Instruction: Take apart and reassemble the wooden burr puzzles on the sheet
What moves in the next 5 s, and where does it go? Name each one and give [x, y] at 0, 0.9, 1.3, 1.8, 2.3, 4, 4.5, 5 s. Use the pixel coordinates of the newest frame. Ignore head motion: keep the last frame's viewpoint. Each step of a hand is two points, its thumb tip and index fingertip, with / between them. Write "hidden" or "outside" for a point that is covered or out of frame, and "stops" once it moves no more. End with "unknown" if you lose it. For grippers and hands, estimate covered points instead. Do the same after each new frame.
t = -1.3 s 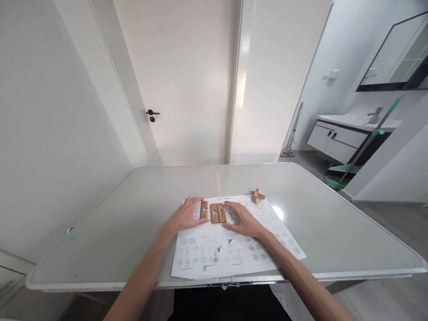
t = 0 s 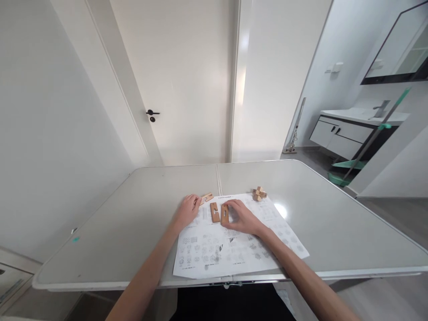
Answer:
notched wooden puzzle piece: [205, 199] [219, 206] [219, 207] [219, 207] [220, 211] [220, 211] hidden hidden
slotted wooden puzzle piece: [225, 214] [227, 204] [226, 206] [226, 206] [224, 211] [224, 210] [221, 214] [222, 213]
left hand: [201, 199]/[201, 206] [213, 204]/[207, 215] [213, 204]/[207, 213] [213, 204]/[207, 213] [215, 206]/[209, 216] [217, 207]/[214, 217] unknown
right hand: [225, 224]/[222, 206] [227, 217]/[227, 196] [227, 220]/[227, 196] [228, 221]/[227, 196] [224, 225]/[223, 199] stops

